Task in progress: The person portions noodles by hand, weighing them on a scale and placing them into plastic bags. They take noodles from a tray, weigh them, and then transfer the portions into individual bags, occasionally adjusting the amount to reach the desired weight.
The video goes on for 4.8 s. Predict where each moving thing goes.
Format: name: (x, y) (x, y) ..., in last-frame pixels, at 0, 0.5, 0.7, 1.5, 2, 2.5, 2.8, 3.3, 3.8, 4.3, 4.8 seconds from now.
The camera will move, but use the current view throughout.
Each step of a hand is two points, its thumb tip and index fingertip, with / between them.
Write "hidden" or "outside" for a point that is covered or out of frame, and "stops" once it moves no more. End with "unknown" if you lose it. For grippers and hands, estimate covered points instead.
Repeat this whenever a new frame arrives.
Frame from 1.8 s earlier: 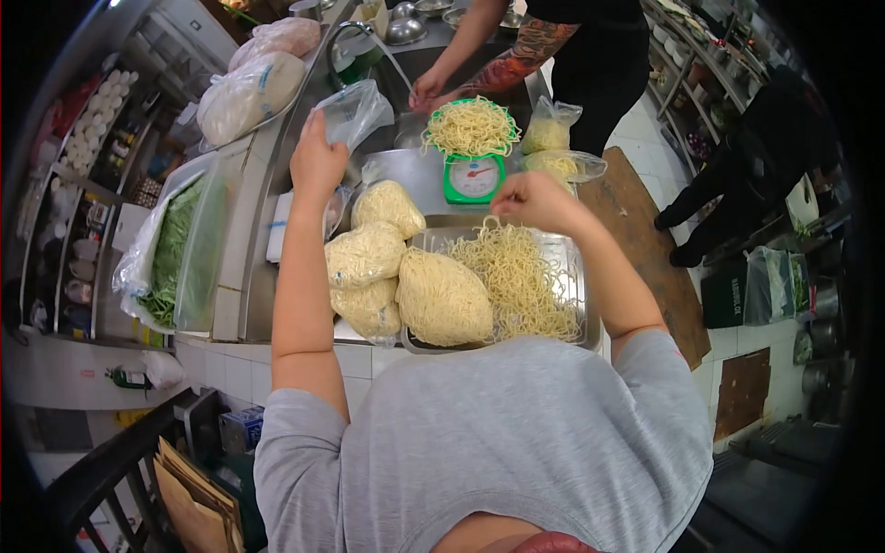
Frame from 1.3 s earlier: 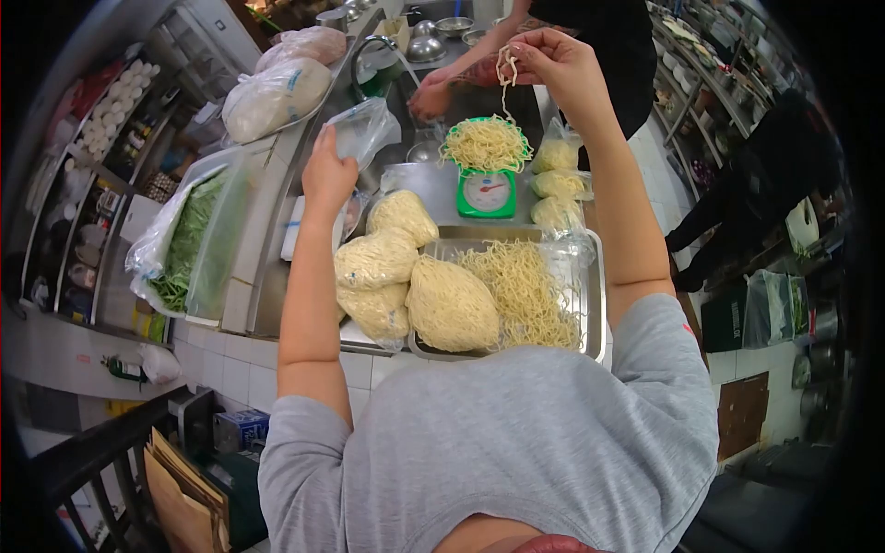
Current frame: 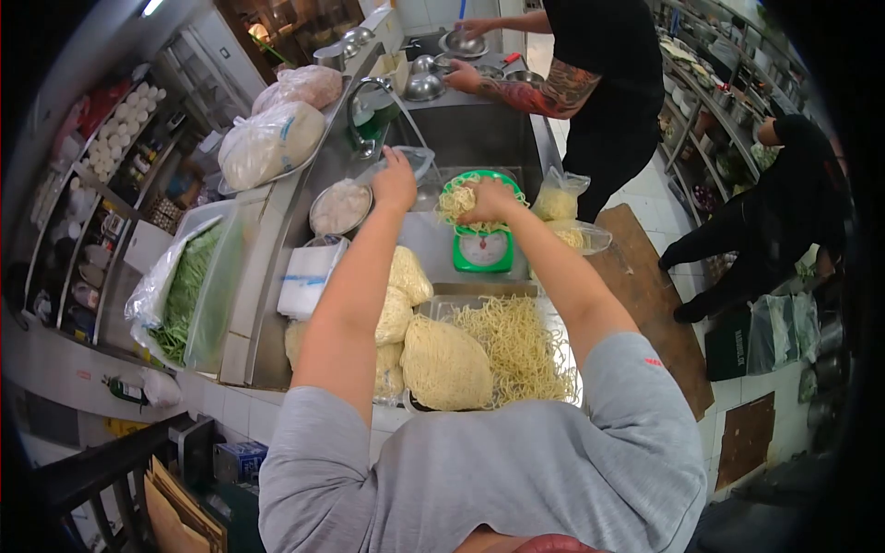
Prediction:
clear plastic bag: (408, 166) (422, 139) (426, 148) (427, 153) (426, 182) (427, 215) (416, 220) (389, 233) (421, 285) (412, 307) (466, 324)
portion of yellow noodles: (470, 202) (485, 198) (483, 188) (457, 173) (446, 187) (430, 217) (417, 227) (389, 239) (422, 295) (414, 312) (469, 334)
left hand: (401, 177)/(392, 150) (463, 181)/(466, 146) (468, 184)/(461, 147) (439, 155)/(426, 137) (422, 170)/(410, 159) (425, 194)/(413, 187) (410, 196)/(405, 185) (378, 211)/(375, 191) (399, 233)/(412, 219) (398, 244)/(403, 245) (433, 232)/(431, 233)
right hand: (464, 225)/(464, 184) (463, 176)/(460, 168) (464, 159)/(459, 160) (438, 166)/(429, 157) (476, 192)/(484, 180) (445, 208)/(448, 199) (401, 198)/(397, 199) (405, 240)/(409, 200) (406, 260)/(409, 243) (424, 319)/(440, 298) (481, 296)/(480, 292)

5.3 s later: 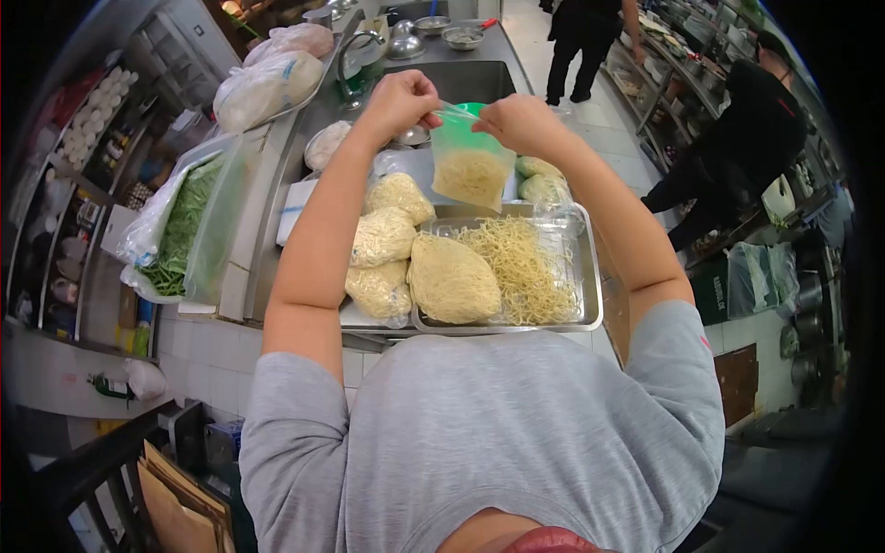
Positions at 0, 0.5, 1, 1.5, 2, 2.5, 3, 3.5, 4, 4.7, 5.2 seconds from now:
clear plastic bag: (472, 160) (404, 132) (391, 169) stops
portion of yellow noodles: (470, 177) (408, 140) (393, 176) hidden hidden hidden (404, 171) stops
clear plastic bag: hidden hidden hidden (387, 176) (436, 185) (452, 191) (522, 160) (514, 171) (517, 212) (385, 252) (370, 233)
spare clear plastic bag: hidden hidden hidden (386, 175) (429, 184) (444, 189) (315, 187) (323, 184) stops
portion of yellow noodles: (526, 270) (526, 270) (526, 270) (526, 270) (526, 270) (526, 270) (526, 270) (526, 270) (526, 270) (522, 289) (537, 292)
left hand: (435, 101)/(433, 100) (309, 144)/(312, 138) (311, 223)/(295, 220) (415, 207)/(401, 194) (474, 241)/(451, 190) (479, 245)/(469, 203) (337, 184)/(308, 163) (495, 183)/(507, 171) (496, 207)/(502, 192) (338, 265)/(339, 246) (335, 245)/(337, 226)
right hand: (476, 128)/(489, 128) (386, 103)/(395, 102) (397, 183)/(400, 169) (461, 159)/(445, 150) (486, 161)/(457, 156) (485, 162)/(469, 158) (571, 158)/(542, 148) (494, 184)/(521, 148) (525, 189)/(540, 154) (487, 258)/(480, 248) (509, 254)/(499, 244)

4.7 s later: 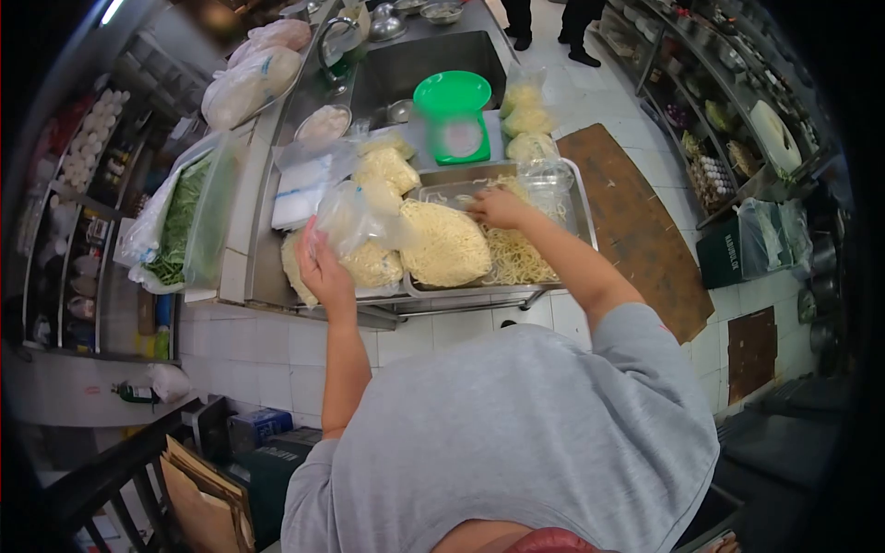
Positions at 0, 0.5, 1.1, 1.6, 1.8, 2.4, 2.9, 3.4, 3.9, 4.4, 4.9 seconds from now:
clear plastic bag: (359, 217) (344, 200) (335, 195) (382, 289) (373, 280) (372, 282) (377, 286) (366, 274) (365, 277) (367, 276) (373, 281)
portion of yellow noodles: (516, 249) (530, 250) (532, 251) (521, 254) (526, 252) (529, 227) (482, 54) (436, 14) (451, 96) stops
left hand: (315, 233)/(316, 217) (311, 215)/(313, 199) (289, 229)/(289, 208) (403, 263)/(391, 252) (427, 277)/(401, 247) stops
right hand: (477, 220)/(469, 211) (496, 214)/(486, 205) (504, 215)/(500, 207) (524, 277)/(517, 230) (541, 277)/(533, 233) (530, 218)/(531, 201) (488, 38)/(475, 17) outside (449, 101)/(441, 77) (448, 164)/(447, 155) (492, 226)/(503, 209)

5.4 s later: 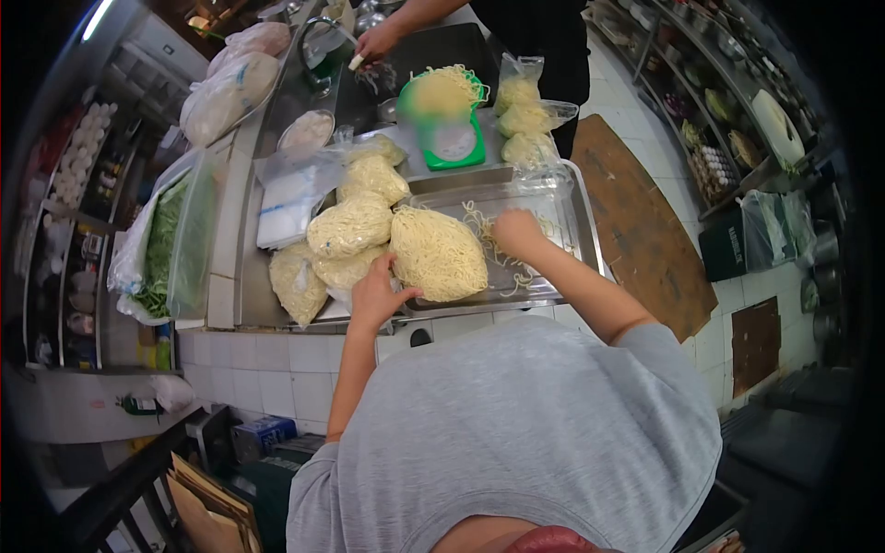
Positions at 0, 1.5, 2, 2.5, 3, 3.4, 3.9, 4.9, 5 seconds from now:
clear plastic bag: (357, 300) (370, 297) (379, 304) (369, 295) (394, 304) (396, 289) (397, 297) (427, 292) (426, 292)
large bundle of yellow noodles: (438, 254) (438, 254) (438, 254) (438, 254) (453, 233) (463, 223) stops
left hand: (420, 292)/(392, 258) (423, 264)/(402, 239) (392, 268)/(370, 252) (365, 281)/(348, 270) (426, 265)/(409, 266) (465, 259)/(445, 242) (452, 295)/(432, 284) (467, 259)/(432, 214) (468, 260)/(433, 213)
right hand: (494, 231)/(503, 223) (546, 263)/(540, 250) (487, 89)/(485, 86) (428, 76)/(430, 67) (451, 210)/(475, 204) (465, 226)/(473, 186) (478, 253)/(473, 243) (478, 243)/(464, 194) (485, 245)/(467, 194)

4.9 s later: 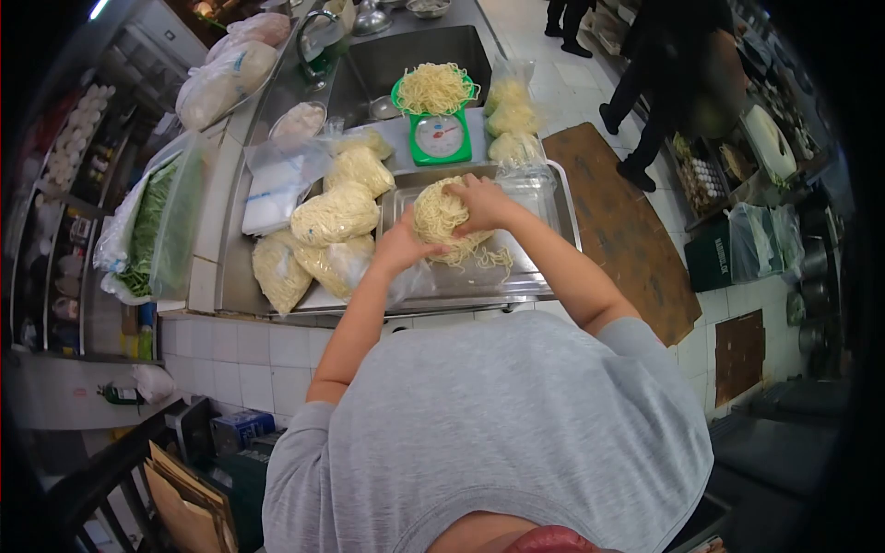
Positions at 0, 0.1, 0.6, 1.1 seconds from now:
clear plastic bag: (407, 283) (406, 283) (399, 269) (395, 260)
large bundle of yellow noodles: (448, 220) (450, 220) (455, 217) (466, 211)
left hand: (448, 252)/(416, 207) (448, 253)/(416, 206) (448, 241)/(436, 193) (434, 206)/(432, 191)
right hand: (460, 237)/(448, 188) (466, 239)/(451, 188) (470, 231)/(471, 174) (503, 194)/(506, 182)

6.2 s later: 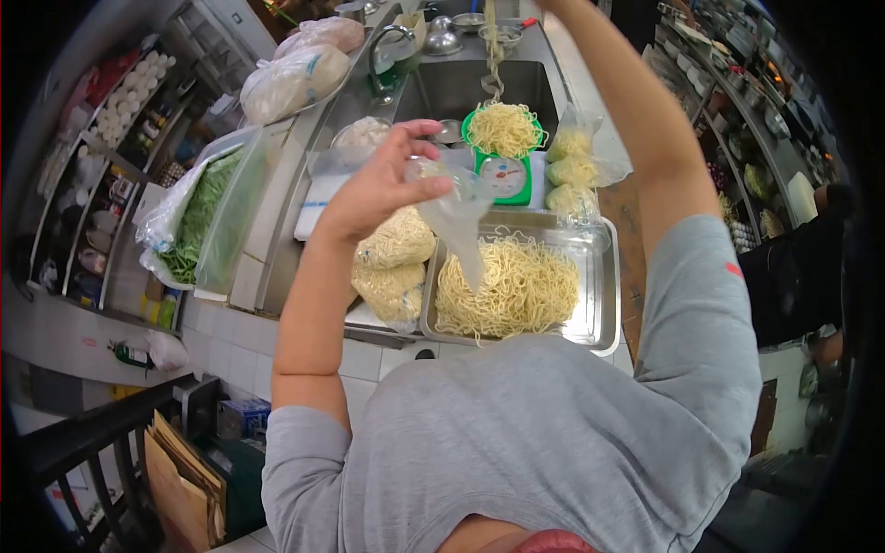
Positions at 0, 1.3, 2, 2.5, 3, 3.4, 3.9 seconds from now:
clear plastic bag: (454, 210) (465, 185) (399, 195) (390, 194) (414, 193) (415, 196) (415, 203)
left hand: (439, 181)/(429, 127) (427, 151)/(418, 162) (367, 176)/(349, 170) (370, 168)/(357, 166) (386, 160)/(373, 155) (392, 166)/(385, 160) (391, 172)/(383, 165)
right hand: outside (469, 151)/(467, 146) (493, 99)/(498, 92) (495, 41)/(499, 43) outside (544, 118)/(547, 114) (537, 73)/(545, 80)

